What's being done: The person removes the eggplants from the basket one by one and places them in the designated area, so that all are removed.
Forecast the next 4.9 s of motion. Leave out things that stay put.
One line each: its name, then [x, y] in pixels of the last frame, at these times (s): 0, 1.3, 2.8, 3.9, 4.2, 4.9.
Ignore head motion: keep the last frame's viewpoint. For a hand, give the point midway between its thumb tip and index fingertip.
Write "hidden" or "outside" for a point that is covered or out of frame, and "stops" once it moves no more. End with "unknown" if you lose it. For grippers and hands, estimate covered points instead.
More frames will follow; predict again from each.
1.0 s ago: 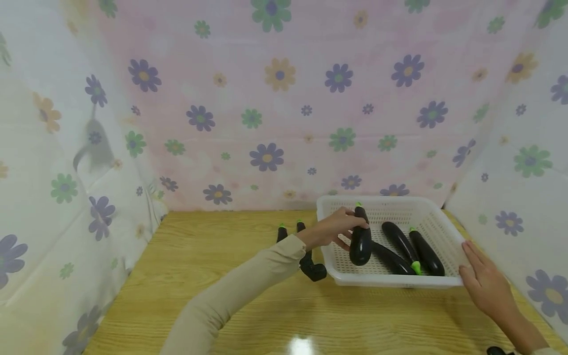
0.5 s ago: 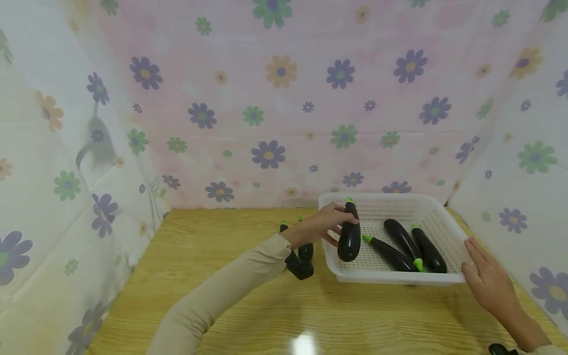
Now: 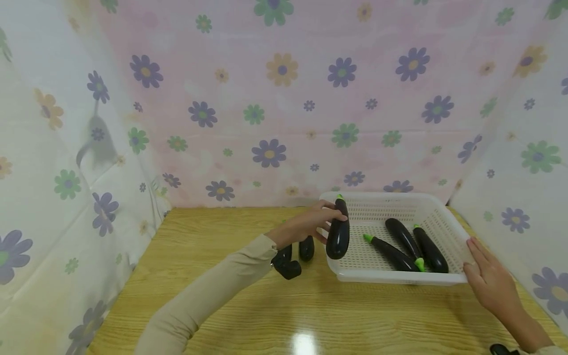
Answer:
dark purple eggplant with green stem: [338, 231] [303, 231] [269, 235] [264, 238] stops
left hand: [348, 214] [315, 214] [283, 225] [273, 230] stops

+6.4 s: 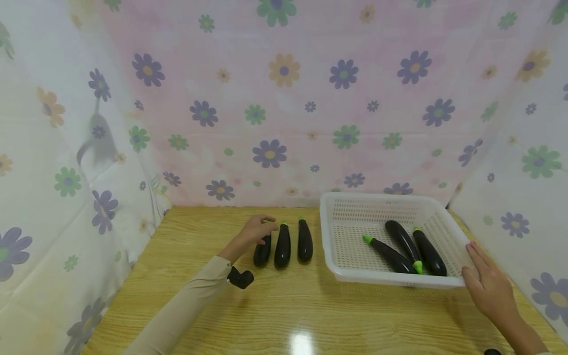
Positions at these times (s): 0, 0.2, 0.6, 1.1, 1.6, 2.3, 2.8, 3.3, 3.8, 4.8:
dark purple eggplant with green stem: [390, 256] [390, 256] [390, 256] [390, 256] [390, 256] [390, 256] [390, 256] [390, 256] [390, 256] [410, 257]
left hand: [284, 223] [290, 220] [309, 221] [330, 218] [346, 219] [366, 227] [374, 227] [384, 232] [388, 242] [425, 257]

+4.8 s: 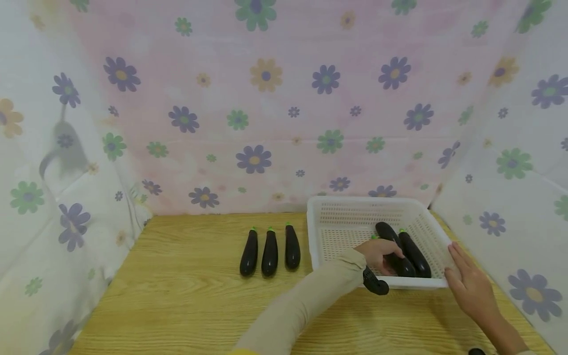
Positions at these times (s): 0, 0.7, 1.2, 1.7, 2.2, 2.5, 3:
dark purple eggplant with green stem: [396, 259] [388, 249] [381, 243] [376, 239] [368, 232] [359, 225] [345, 221]
left hand: [410, 258] [403, 243] [394, 237] [388, 231] [378, 225] [367, 219] [353, 217]

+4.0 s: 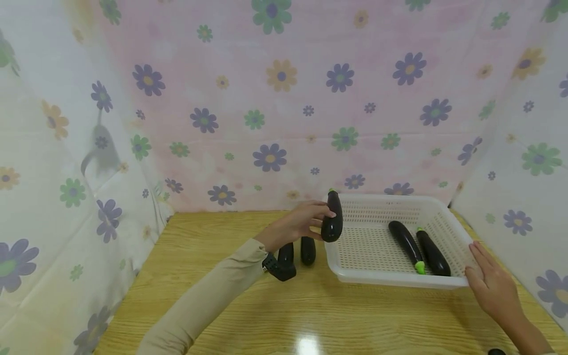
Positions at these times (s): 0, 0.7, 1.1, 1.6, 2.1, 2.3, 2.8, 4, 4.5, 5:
dark purple eggplant with green stem: [333, 217] [308, 222] [300, 225] [289, 233] [264, 232] [249, 226] [240, 208] [245, 236] [243, 234] [243, 232]
left hand: [340, 213] [312, 214] [301, 217] [291, 226] [274, 228] [268, 229] [260, 231] [252, 242] [247, 242] [247, 234]

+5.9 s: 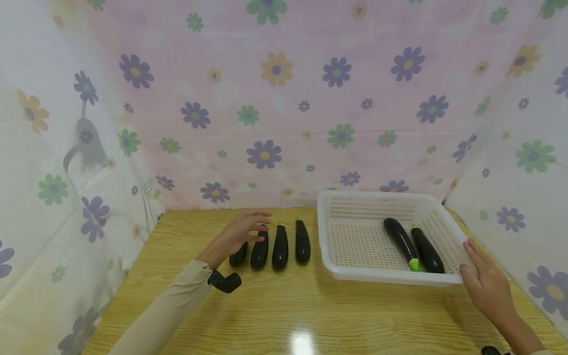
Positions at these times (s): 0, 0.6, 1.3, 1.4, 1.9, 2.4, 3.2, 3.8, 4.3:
left hand: [274, 216] [311, 212] [333, 208] [336, 208] [351, 208] [370, 209] [389, 214] [395, 215] [396, 219]

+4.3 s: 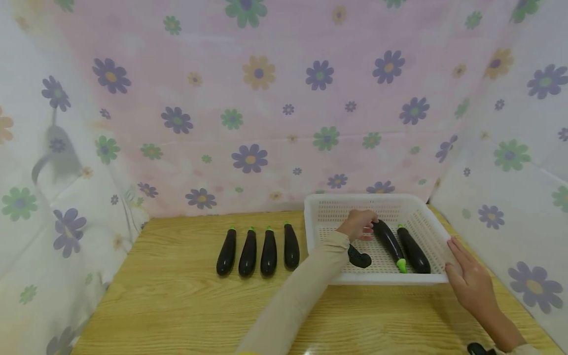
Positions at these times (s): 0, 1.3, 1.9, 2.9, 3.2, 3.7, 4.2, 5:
dark purple eggplant with green stem: [390, 243] [397, 242] [400, 239] [397, 221] [390, 218] [379, 219] [364, 223] [353, 226]
left hand: [382, 220] [404, 234] [410, 236] [406, 217] [400, 214] [385, 211] [367, 212] [355, 214]

